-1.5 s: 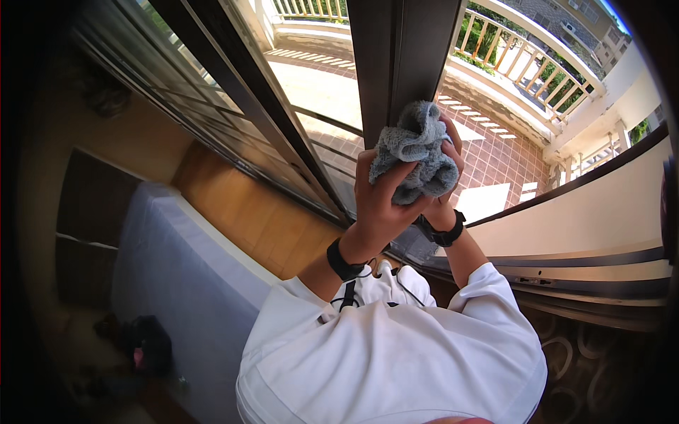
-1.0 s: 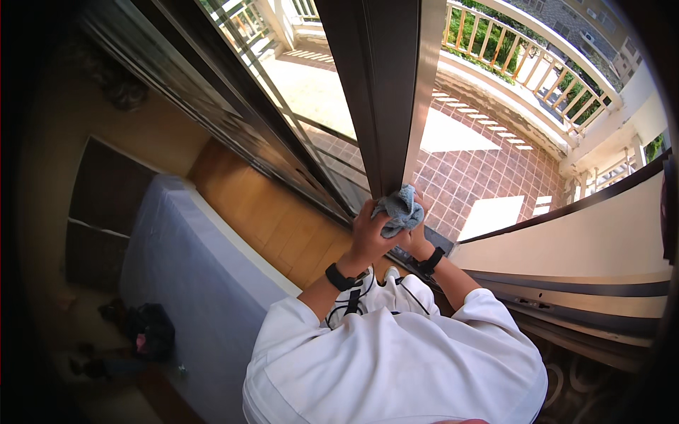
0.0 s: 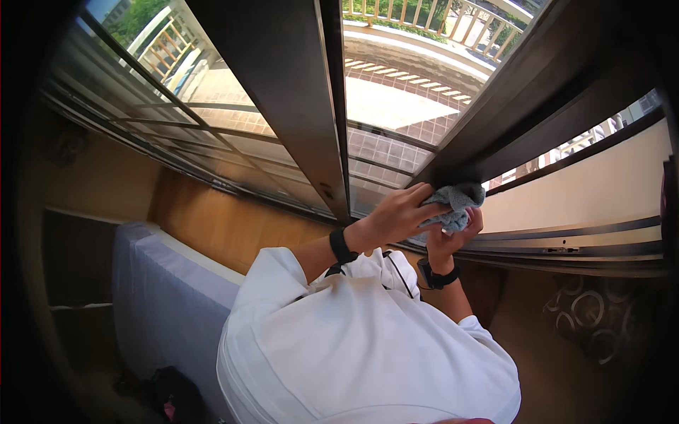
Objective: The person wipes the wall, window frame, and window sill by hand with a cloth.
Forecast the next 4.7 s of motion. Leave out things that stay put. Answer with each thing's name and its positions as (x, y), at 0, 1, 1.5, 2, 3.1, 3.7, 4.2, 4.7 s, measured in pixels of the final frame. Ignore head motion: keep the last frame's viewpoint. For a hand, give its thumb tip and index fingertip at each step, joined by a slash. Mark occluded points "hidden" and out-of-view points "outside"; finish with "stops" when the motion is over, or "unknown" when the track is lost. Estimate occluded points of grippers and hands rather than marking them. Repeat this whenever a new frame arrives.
blue-gray cleaning cloth: (453, 207) (392, 160) (370, 201) (355, 190) (270, 138) (201, 135) (246, 144) (299, 159)
left hand: (432, 229)/(444, 212) (368, 201)/(367, 169) (352, 216)/(359, 198) (350, 218)/(345, 184) (260, 160)/(243, 129) (203, 151)/(188, 131) (243, 163)/(230, 141) (289, 177)/(281, 154)
right hand: (432, 219)/(459, 202) (385, 185)/(397, 155) (367, 210)/(369, 191) (356, 214)/(369, 189) (271, 162)/(280, 143) (209, 154)/(205, 133) (247, 161)/(252, 144) (297, 182)/(310, 164)

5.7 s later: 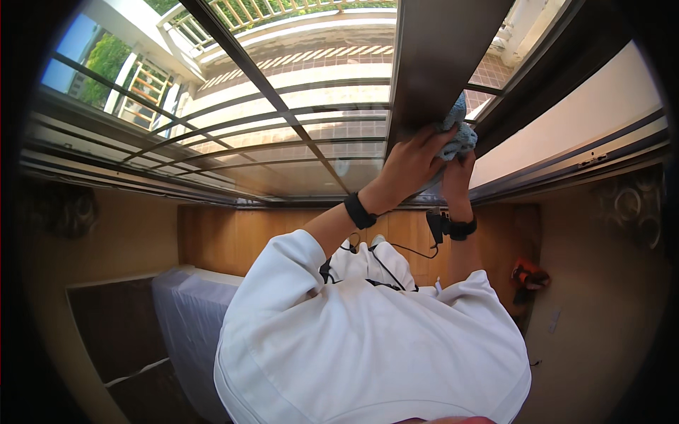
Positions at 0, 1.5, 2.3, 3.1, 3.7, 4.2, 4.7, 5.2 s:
blue-gray cleaning cloth: (455, 135) (155, 157) (207, 148) (160, 159) (191, 180) (137, 174) stops
left hand: (439, 160)/(456, 130) (164, 172)/(148, 159) (197, 166)/(189, 151) (168, 174)/(151, 161) (189, 192)/(185, 179) (136, 186)/(123, 175) (133, 180)/(131, 166) (128, 176)/(125, 164)
right hand: (446, 148)/(448, 132) (169, 170)/(154, 156) (213, 162)/(223, 148) (174, 174)/(162, 159) (197, 190)/(195, 177) (149, 191)/(146, 176) (145, 192)/(145, 178) (142, 188)/(141, 172)

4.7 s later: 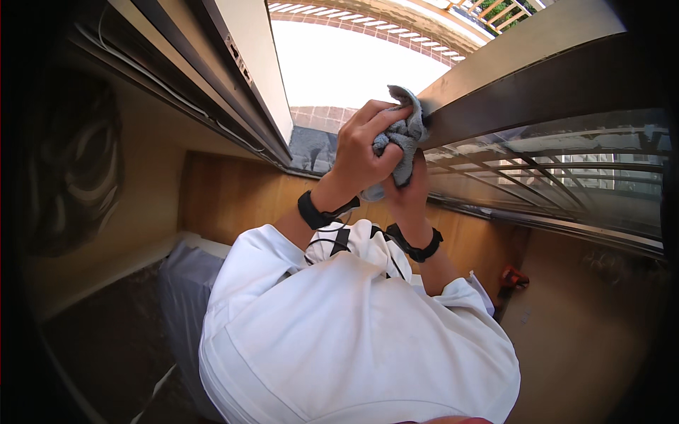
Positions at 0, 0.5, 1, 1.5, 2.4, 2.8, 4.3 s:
blue-gray cleaning cloth: (401, 132) (412, 130) (397, 141) (323, 147) (210, 115) (208, 102) (46, 236)
left hand: (392, 142)/(406, 113) (405, 135)/(415, 105) (395, 153)/(394, 123) (325, 165)/(318, 141) (210, 134)/(187, 110) (205, 126)/(181, 104) (60, 239)/(44, 238)
right hand: (381, 168)/(401, 146) (386, 162)/(414, 136) (383, 167)/(402, 147) (334, 182)/(332, 152) (232, 130)/(219, 105) (225, 121)/(219, 99) (54, 240)/(44, 228)

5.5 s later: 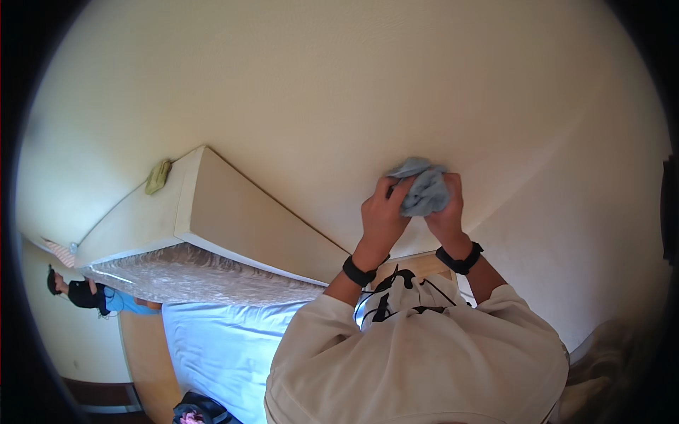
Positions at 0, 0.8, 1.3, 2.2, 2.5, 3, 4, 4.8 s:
blue-gray cleaning cloth: (420, 187) (444, 172) (382, 177) (404, 197) (336, 185) (360, 197) (448, 169) (412, 222)
left hand: (410, 204)/(413, 177) (426, 188)/(434, 163) (378, 200)/(375, 172) (392, 213)/(393, 186) (339, 198)/(326, 173) (363, 204)/(350, 190) (444, 181)/(440, 161) (405, 237)/(402, 219)
right hand: (421, 197)/(434, 173) (434, 183)/(454, 161) (391, 190)/(399, 165) (404, 203)/(415, 183) (355, 197)/(349, 166) (378, 212)/(372, 178) (447, 175)/(467, 148) (415, 235)/(421, 220)

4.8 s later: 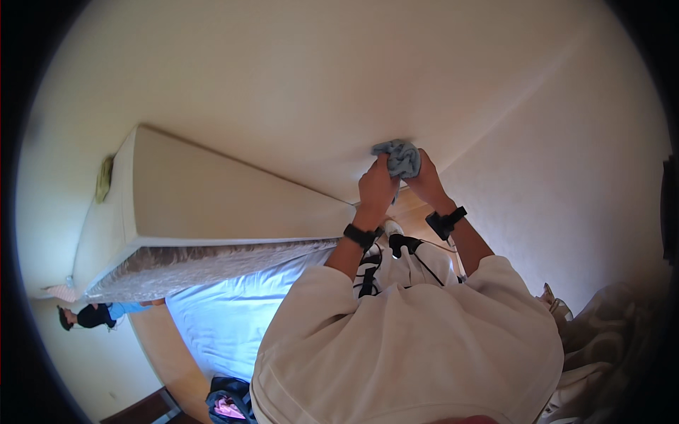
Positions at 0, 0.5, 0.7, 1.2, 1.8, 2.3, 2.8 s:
blue-gray cleaning cloth: (398, 158) (284, 225) (308, 227) (288, 235) (330, 242) (492, 198) (558, 238)
left hand: (392, 175)/(387, 157) (298, 239)/(264, 230) (313, 245)/(294, 235) (291, 245)/(275, 231) (330, 251)/(322, 235) (476, 218)/(485, 190) (543, 235)/(559, 226)
right hand: (403, 172)/(408, 156) (289, 237)/(278, 198) (313, 240)/(309, 209) (299, 251)/(288, 218) (339, 255)/(333, 227) (485, 229)/(511, 200) (545, 248)/(569, 247)

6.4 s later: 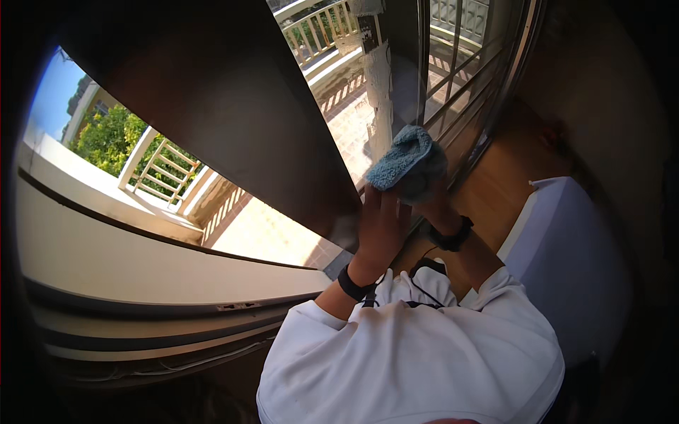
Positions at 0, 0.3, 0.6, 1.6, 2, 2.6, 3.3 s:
blue-gray cleaning cloth: (408, 165) (390, 173) (364, 122) (455, 112) (423, 143) (392, 139) (384, 165)
left hand: (403, 202)/(393, 171) (391, 212)/(378, 183) (377, 146)/(341, 129) (459, 133)/(451, 107) (435, 172)/(419, 141) (420, 145)/(374, 125) (402, 164)/(356, 158)
right hand: (393, 186)/(402, 154) (383, 191)/(384, 156) (389, 140)/(376, 77) (459, 122)/(457, 101) (438, 156)/(428, 114) (421, 166)/(404, 107) (411, 190)/(399, 145)

